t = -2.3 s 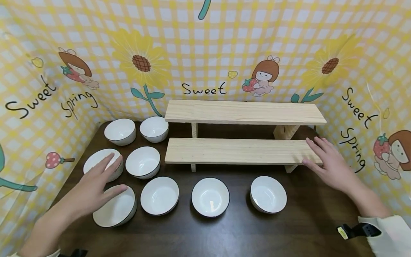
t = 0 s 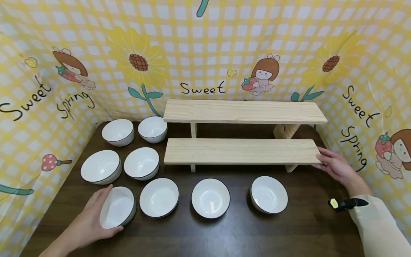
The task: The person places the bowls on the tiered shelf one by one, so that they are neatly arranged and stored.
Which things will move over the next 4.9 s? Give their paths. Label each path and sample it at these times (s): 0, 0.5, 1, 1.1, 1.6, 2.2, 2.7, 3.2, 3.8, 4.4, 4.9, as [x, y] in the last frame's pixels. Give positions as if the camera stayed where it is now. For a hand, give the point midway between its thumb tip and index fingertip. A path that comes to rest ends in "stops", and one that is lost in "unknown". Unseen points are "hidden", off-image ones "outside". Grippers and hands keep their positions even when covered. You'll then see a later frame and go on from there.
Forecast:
white bowl with dark rim: [116, 208] [117, 207] [113, 196] [112, 193] [120, 171] [161, 143] [191, 128] [218, 118] [254, 110] [288, 109] [303, 109]
left hand: [114, 204] [115, 203] [110, 193] [110, 190] [116, 169] [156, 140] [185, 125] [212, 115] [248, 108] [281, 107] [295, 106]

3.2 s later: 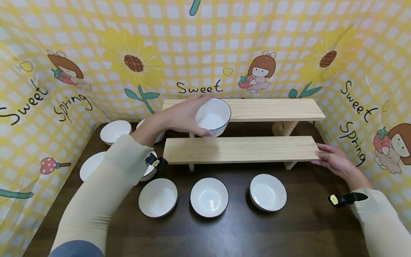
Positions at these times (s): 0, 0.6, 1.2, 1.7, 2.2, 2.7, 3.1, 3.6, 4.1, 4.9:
white bowl with dark rim: [213, 117] [249, 109] [284, 107] [299, 107] [298, 108] [297, 105] stops
left hand: [208, 114] [244, 107] [277, 105] [291, 103] [291, 107] [290, 103] [287, 98] [287, 97] [284, 93] [261, 104]

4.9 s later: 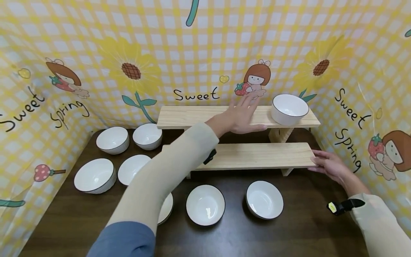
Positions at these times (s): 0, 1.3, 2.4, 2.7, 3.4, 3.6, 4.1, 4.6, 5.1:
left hand: [256, 110] [208, 136] [166, 162] [155, 171] [147, 197] [147, 203] [151, 207] [154, 205] [154, 203]

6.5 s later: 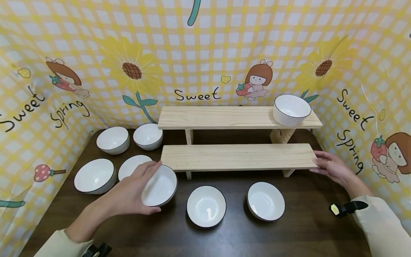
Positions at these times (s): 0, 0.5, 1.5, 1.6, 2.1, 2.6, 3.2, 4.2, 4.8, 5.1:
white bowl with dark rim: [159, 186] [166, 175] [191, 150] [194, 149] [209, 135] [226, 124] [243, 115] [251, 109] [255, 108] [256, 108]
left hand: [156, 183] [163, 173] [188, 149] [191, 147] [205, 134] [222, 122] [239, 113] [247, 107] [251, 104] [252, 104]

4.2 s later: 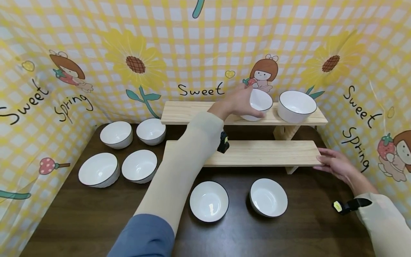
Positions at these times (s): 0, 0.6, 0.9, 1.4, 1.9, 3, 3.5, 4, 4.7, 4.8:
left hand: [252, 103] [255, 100] [256, 100] [257, 100] [263, 96] [252, 115] [245, 136] [236, 159] [211, 179] [205, 182]

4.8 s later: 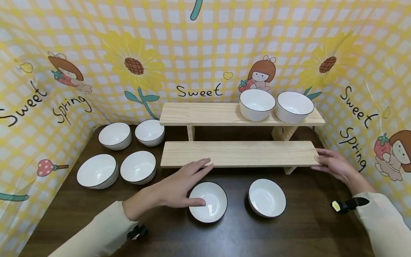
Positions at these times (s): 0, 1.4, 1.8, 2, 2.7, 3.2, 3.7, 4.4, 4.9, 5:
white bowl with dark rim: [208, 202] [208, 202] [211, 202] [211, 202] [212, 201] [212, 198] [212, 194] [208, 174] [211, 150] [212, 146]
left hand: [204, 182] [204, 200] [206, 199] [206, 199] [207, 198] [206, 195] [207, 192] [203, 171] [205, 148] [205, 144]

